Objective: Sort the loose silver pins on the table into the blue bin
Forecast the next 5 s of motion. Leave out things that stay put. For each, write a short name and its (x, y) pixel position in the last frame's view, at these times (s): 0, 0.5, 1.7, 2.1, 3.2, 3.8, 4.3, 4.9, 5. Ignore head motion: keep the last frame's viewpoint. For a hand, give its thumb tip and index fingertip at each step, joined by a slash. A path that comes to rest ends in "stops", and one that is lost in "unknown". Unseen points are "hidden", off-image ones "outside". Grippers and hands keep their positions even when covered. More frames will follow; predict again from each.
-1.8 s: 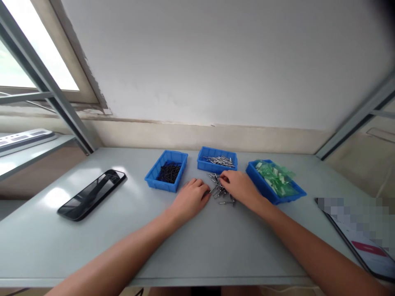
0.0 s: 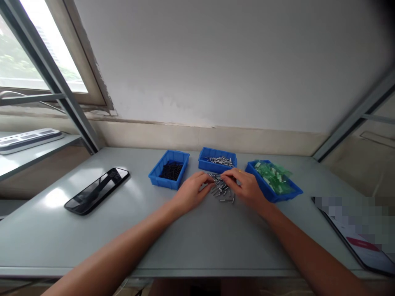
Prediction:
right hand: (225, 178)/(222, 180) (219, 186)/(214, 186) (223, 180)/(218, 181) (218, 188)/(213, 189) (224, 181)/(219, 181) (226, 179)/(223, 180) (218, 187)/(216, 190) (222, 185)/(216, 183) (224, 181)/(218, 181)

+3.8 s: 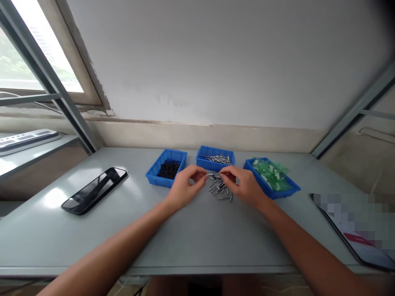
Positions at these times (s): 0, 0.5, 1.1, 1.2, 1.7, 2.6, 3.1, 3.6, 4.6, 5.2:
silver pin: (214, 173) (212, 180) (212, 181) (214, 178) (213, 176) (213, 179) (212, 178) (211, 178) (210, 180) (211, 176)
left hand: (207, 177)/(207, 178) (211, 181)/(212, 181) (213, 184)/(209, 185) (211, 182)/(210, 183) (210, 179)/(211, 178) (211, 184)/(210, 183) (210, 180)/(211, 179) (210, 182)/(209, 183) (211, 183)/(209, 185) (207, 178)/(207, 179)
right hand: (221, 177)/(219, 178) (214, 186)/(213, 189) (218, 184)/(212, 182) (220, 180)/(214, 179) (219, 180)/(214, 180) (218, 182)/(214, 183) (217, 182)/(213, 183) (217, 183)/(212, 177) (217, 182)/(210, 180) (218, 178)/(214, 177)

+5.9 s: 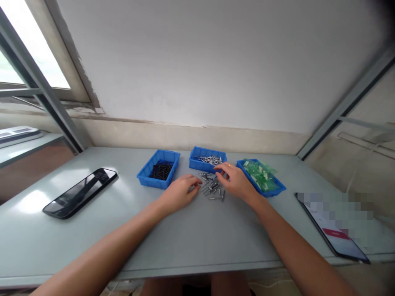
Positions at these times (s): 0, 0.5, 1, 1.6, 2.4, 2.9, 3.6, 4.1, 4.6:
left hand: (199, 186)/(203, 185) (205, 195)/(204, 191) (197, 186)/(197, 188) (198, 180)/(198, 184) (197, 176)/(197, 179) (196, 176)/(197, 179) (198, 177)/(198, 180) (203, 182)/(204, 184) (203, 180)/(203, 180)
right hand: (219, 175)/(213, 170) (216, 176)/(211, 174) (213, 182)/(208, 180) (213, 183)/(210, 180) (220, 185)/(226, 188) (232, 171)/(224, 163) (216, 177)/(210, 173) (214, 179)/(210, 178) (212, 180)/(208, 180)

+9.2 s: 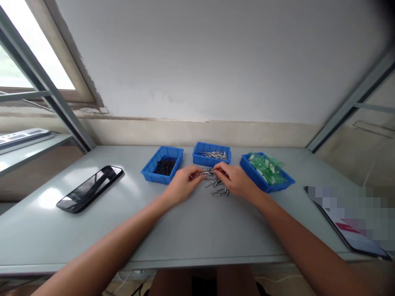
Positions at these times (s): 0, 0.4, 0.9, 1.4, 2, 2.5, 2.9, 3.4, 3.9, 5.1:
left hand: (206, 176)/(206, 175) (204, 173)/(205, 175) (203, 172)/(204, 173) (205, 185)/(207, 182) (205, 185)/(204, 186) (201, 181)/(201, 184) (200, 176)/(201, 180) (203, 178)/(206, 180) (202, 175)/(205, 177) (205, 176)/(206, 177)
right hand: (216, 172)/(213, 174) (214, 178)/(212, 175) (215, 179)/(212, 178) (222, 167)/(218, 162) (222, 166)/(218, 165) (218, 173)/(213, 173) (214, 176)/(211, 177) (214, 176)/(210, 176) (213, 177)/(210, 179) (211, 182)/(209, 183)

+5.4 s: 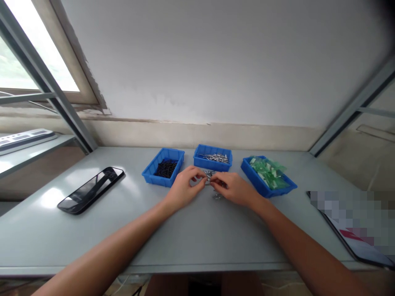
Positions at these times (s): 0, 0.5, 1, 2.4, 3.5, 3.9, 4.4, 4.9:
left hand: (205, 180)/(206, 181) (207, 188)/(209, 189) (206, 180)/(208, 181) (208, 189)/(210, 190) (207, 180)/(207, 181) (207, 181)/(209, 181) (207, 186)/(209, 188) (207, 185)/(209, 187)

